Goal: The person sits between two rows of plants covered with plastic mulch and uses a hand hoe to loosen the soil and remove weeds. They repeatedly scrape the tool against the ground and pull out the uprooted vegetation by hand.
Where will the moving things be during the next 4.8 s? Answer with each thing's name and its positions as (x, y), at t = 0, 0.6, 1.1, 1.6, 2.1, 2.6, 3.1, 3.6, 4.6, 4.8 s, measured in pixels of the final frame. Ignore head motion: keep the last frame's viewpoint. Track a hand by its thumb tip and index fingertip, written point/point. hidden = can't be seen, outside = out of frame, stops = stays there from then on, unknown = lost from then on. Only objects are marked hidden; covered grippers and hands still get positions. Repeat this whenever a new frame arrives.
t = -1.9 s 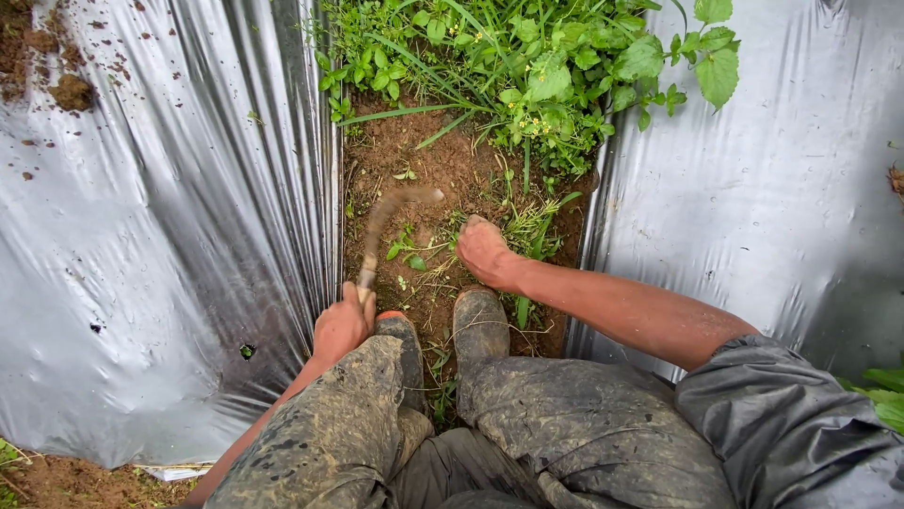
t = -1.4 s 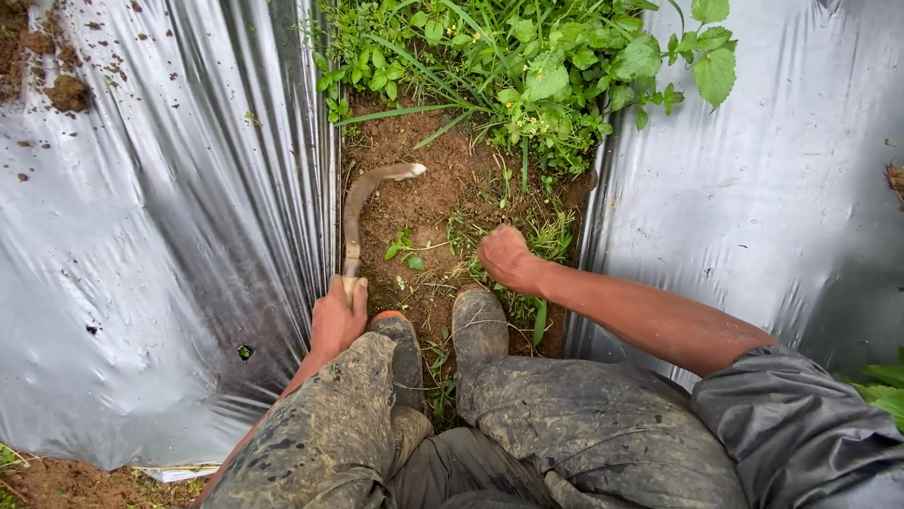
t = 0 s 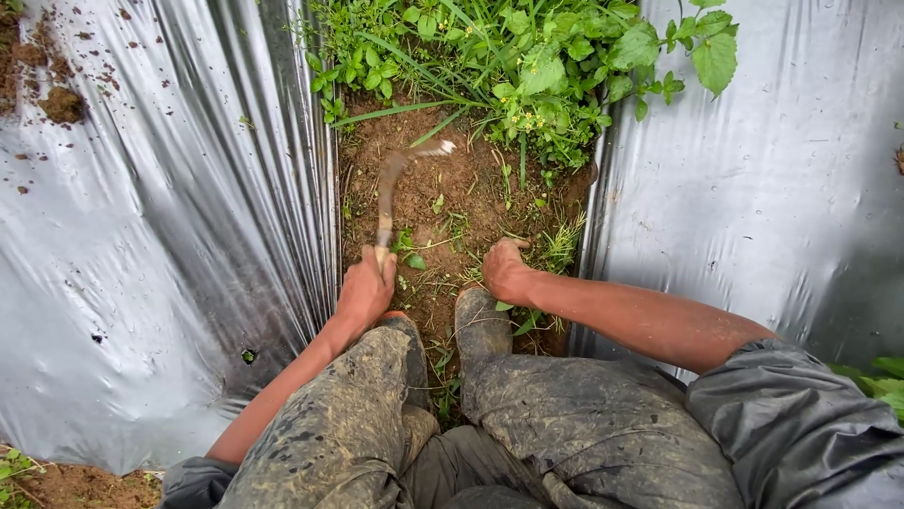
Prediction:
curved hand hoe with wooden handle: (384, 226) (381, 219) (437, 242) (400, 199) (424, 198) (373, 175) (329, 178) (429, 271) (437, 281) (445, 305)
bunch of uprooted weeds: (551, 254) (547, 256) (547, 255) (541, 264) (526, 265) (517, 272) stops
left hand: (388, 260)/(380, 268) (398, 254)/(392, 263) (431, 267)/(414, 268) (411, 224)/(405, 234) (428, 229)/(423, 236) (381, 204)/(374, 210) (344, 217)/(327, 226) (452, 297)/(443, 306) (465, 305)/(455, 315) (472, 328)/(459, 334)
right hand: (496, 272)/(509, 266) (496, 273)/(507, 266) (488, 274)/(496, 262) (497, 265)/(507, 239) (512, 271)/(514, 257) (469, 239)/(434, 224) (512, 228)/(525, 233) (508, 290)/(499, 266) (504, 284)/(497, 264) (497, 283)/(492, 256)

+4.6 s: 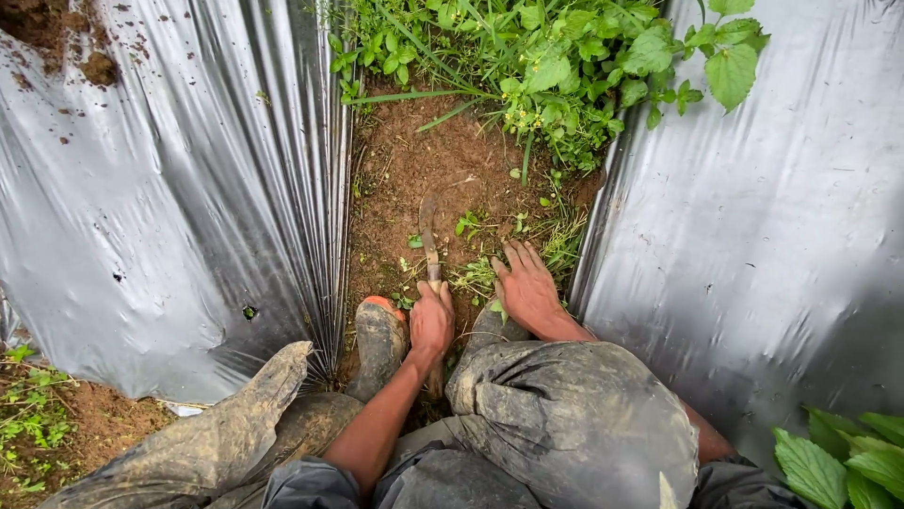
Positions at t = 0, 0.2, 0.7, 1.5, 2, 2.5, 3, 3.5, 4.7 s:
curved hand hoe with wooden handle: (434, 269) (438, 294) (387, 232) (184, 172) (63, 107) (47, 111) (99, 92) (93, 102) (116, 73)
left hand: (457, 296)/(448, 304) (461, 319)/(450, 324) (403, 252)/(409, 270) (211, 203)/(239, 223) (101, 153)/(167, 159) (74, 153)/(153, 164) (121, 137)/(191, 145) (128, 153)/(190, 161) (157, 122)/(202, 142)
right hand: (497, 281)/(495, 260) (490, 279)/(490, 252) (483, 276)/(488, 250) (401, 181)/(403, 150) (359, 132)/(356, 119) (355, 123)/(358, 120) (370, 137)/(370, 128) (345, 182)/(332, 154) (379, 118)/(372, 97)

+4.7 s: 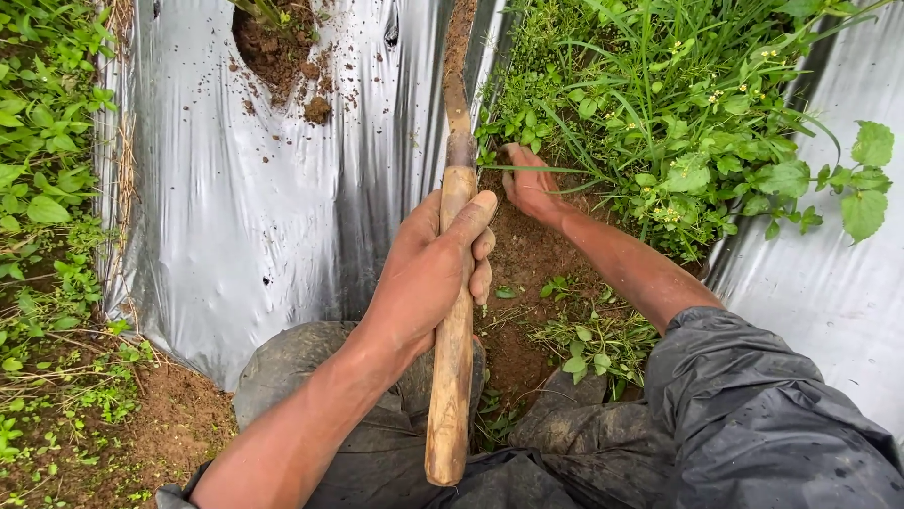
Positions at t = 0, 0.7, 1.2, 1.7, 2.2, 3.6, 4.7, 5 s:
curved hand hoe with wooden handle: (460, 153) (482, 169) (524, 244) (541, 294) (556, 289) (556, 275) (565, 296) (565, 317)
left hand: (489, 195)/(491, 209) (505, 212)/(506, 221) (541, 283)/(528, 281) (541, 317)/(530, 320) (561, 308)/(551, 317) (567, 296)/(552, 304) (572, 318)/(553, 322) (568, 336)/(553, 336)
right hand: (507, 181)/(505, 163) (509, 257)/(518, 250) (586, 307)/(594, 300) (599, 318)/(612, 318) (588, 336)/(601, 318) (606, 349)/(609, 331) (588, 343)/(600, 327) (582, 345)/(599, 326)

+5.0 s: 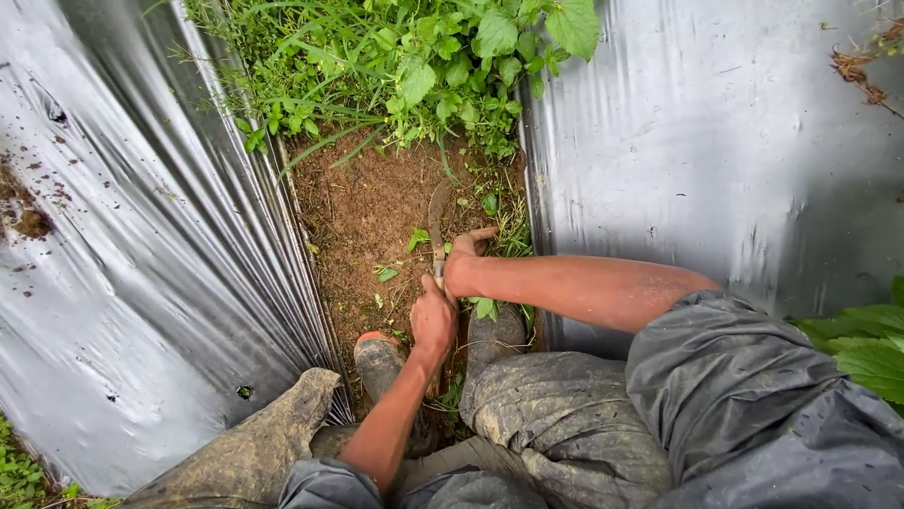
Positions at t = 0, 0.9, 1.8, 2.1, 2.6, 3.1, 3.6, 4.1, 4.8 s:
curved hand hoe with wooden handle: (439, 266) (426, 248) (439, 268) (442, 266) (410, 237) (444, 264) (415, 262) (406, 258) (441, 269)
left hand: (449, 282)/(439, 290) (439, 268)/(432, 279) (448, 282)/(436, 290) (449, 280)/(441, 289) (432, 257)/(429, 269) (452, 285)/(444, 291) (434, 281)/(431, 292) (418, 272)/(420, 283) (457, 290)/(449, 298)
right hand: (469, 283)/(483, 256) (472, 279)/(482, 257) (481, 273)/(485, 249) (480, 276)/(487, 256) (478, 279)/(485, 254) (477, 284)/(487, 255) (486, 284)/(487, 252) (471, 224)/(459, 196) (495, 266)/(488, 241)

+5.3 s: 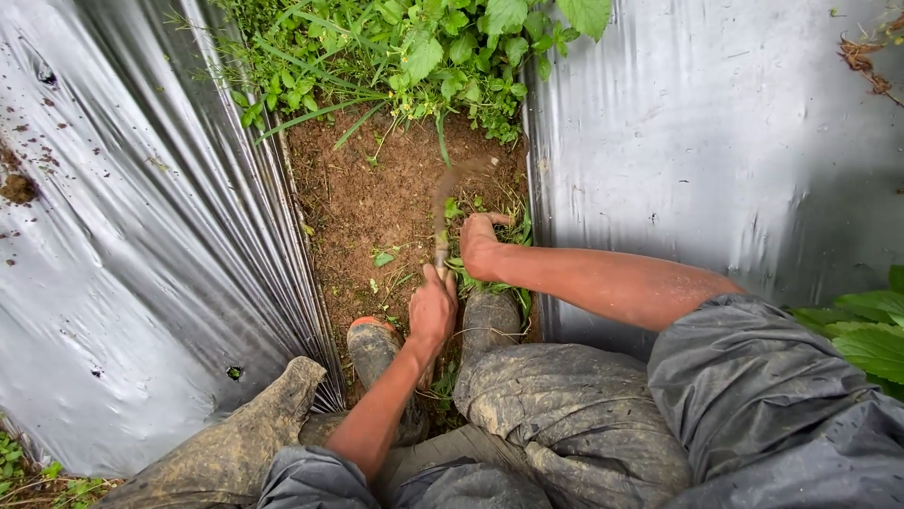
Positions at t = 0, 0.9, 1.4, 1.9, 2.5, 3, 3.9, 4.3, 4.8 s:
curved hand hoe with wooden handle: (441, 256) (417, 256) (428, 278) (420, 265) (418, 260) (420, 257) (446, 283) (431, 254) (249, 134)
left hand: (450, 272)/(445, 281) (440, 278)/(436, 287) (441, 294)/(434, 304) (435, 286)/(429, 296) (431, 280)/(427, 288) (434, 278)/(428, 288) (456, 301)/(446, 308) (436, 277)/(428, 281) (256, 175)/(233, 168)
right hand: (487, 261)/(489, 233) (485, 258)/(485, 233) (491, 258)/(486, 232) (489, 258)/(490, 236) (485, 257)/(494, 238) (490, 257)/(496, 242) (487, 258)/(500, 244) (486, 256)/(495, 239) (424, 180)/(435, 181)

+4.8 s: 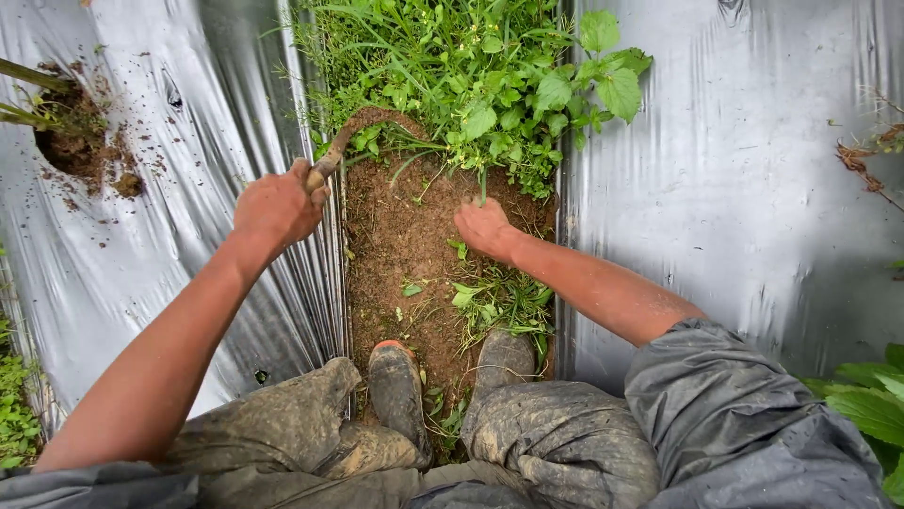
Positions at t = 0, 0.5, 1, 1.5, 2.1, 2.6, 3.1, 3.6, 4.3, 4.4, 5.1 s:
curved hand hoe with wooden handle: (326, 165) (336, 213) (366, 216) (365, 240) (335, 190) (344, 230) (354, 209) (359, 198) (353, 203) (353, 204) (375, 208)
left hand: (325, 198)/(306, 191) (350, 239)/(340, 236) (382, 235)/(375, 242) (373, 246)/(374, 254) (349, 197)/(350, 210) (356, 234)/(357, 245) (361, 217)/(362, 227) (368, 211)/(370, 219) (363, 215)/(362, 228) (361, 214)/(361, 225) (373, 237)/(368, 220)
right hand: (461, 224)/(470, 226) (466, 276)/(471, 255) (500, 301)/(507, 307) (489, 296)/(502, 304) (418, 208)/(429, 204) (421, 149)/(413, 137) (423, 132)/(429, 124) (435, 104)/(428, 90) (439, 129)/(444, 136) (418, 140)/(423, 146) (423, 129)/(421, 126)

